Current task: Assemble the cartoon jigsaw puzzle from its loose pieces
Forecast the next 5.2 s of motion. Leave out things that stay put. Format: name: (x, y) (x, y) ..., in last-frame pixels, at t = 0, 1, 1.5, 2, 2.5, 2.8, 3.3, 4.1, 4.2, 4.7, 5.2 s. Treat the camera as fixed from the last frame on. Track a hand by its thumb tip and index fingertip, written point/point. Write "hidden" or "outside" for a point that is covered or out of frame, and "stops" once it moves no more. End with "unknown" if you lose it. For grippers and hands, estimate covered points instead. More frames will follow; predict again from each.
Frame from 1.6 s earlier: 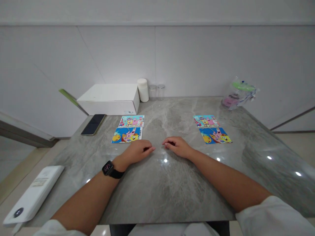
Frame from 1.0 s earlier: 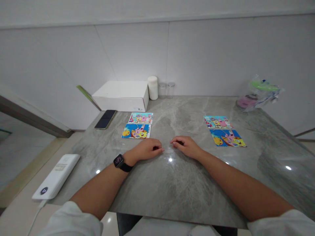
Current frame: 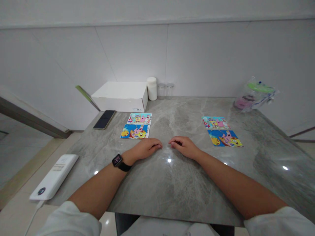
blue cartoon jigsaw puzzle: (225, 138) (220, 137) (184, 139) (172, 145) (172, 146) (172, 144) (172, 144) (172, 144) (172, 144) (173, 146) (171, 144)
left hand: (160, 147)/(162, 150) (178, 144)/(178, 142) (180, 142)/(178, 128) (169, 142)/(166, 133) (168, 140)/(166, 139) (169, 136)/(169, 136) (169, 135)/(169, 133) (167, 127)/(166, 126) (166, 130)/(164, 127) (161, 137)/(162, 136) (167, 136)/(166, 136)
right hand: (172, 144)/(169, 145) (233, 138)/(236, 139) (195, 137)/(197, 135) (181, 140)/(180, 132) (182, 140)/(181, 138) (181, 136)/(178, 136) (176, 132)/(177, 133) (177, 128)/(175, 126) (175, 129)/(174, 128) (172, 138)/(171, 136) (173, 134)/(171, 134)

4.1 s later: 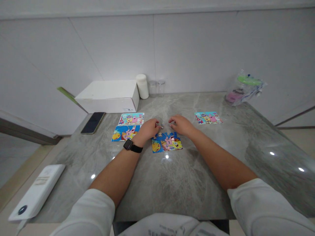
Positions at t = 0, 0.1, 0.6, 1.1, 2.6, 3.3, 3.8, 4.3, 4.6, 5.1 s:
left hand: (160, 126)/(159, 125) (159, 129)/(158, 126) (155, 137)/(156, 136) (161, 135)/(159, 135) (165, 139)/(165, 135) (163, 129)/(164, 127) (155, 140)/(158, 136) (157, 132)/(161, 130) (157, 132)/(161, 126) (152, 137)/(153, 132)
right hand: (170, 126)/(169, 124) (169, 128)/(168, 126) (166, 137)/(164, 135) (167, 133)/(165, 133) (177, 130)/(175, 129) (175, 127)/(173, 125) (163, 141)/(163, 138) (162, 132)/(163, 134) (164, 128)/(164, 130) (163, 137)/(164, 134)

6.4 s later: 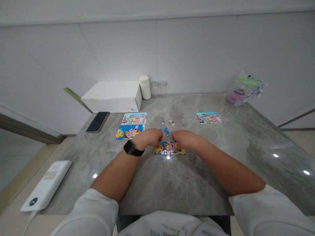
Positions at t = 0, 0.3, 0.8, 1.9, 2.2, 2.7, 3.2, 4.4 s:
blue cartoon jigsaw puzzle: (169, 148) (170, 146) (168, 144) (173, 147) (175, 146) (175, 146) (173, 141) (170, 139)
left hand: (157, 147)/(160, 141) (159, 141)/(160, 140) (159, 134)/(161, 132) (161, 139)/(162, 137) (170, 145)/(168, 139) (173, 155)/(172, 141) (173, 148)/(167, 138) (165, 141)/(165, 139)
right hand: (177, 151)/(173, 139) (175, 148)/(176, 141) (167, 145)/(168, 138) (171, 136)/(172, 137) (176, 136)/(174, 133) (180, 144)/(177, 140) (176, 142)/(176, 139) (172, 135)/(172, 136)

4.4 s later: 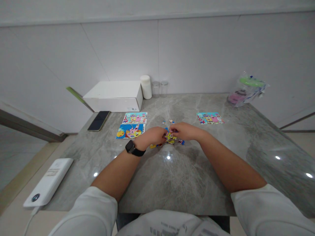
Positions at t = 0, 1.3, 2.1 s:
left hand: (165, 141)/(165, 139) (164, 130)/(166, 131) (168, 127)/(166, 130)
right hand: (173, 135)/(172, 136) (171, 128)/(168, 128) (171, 127)/(168, 123)

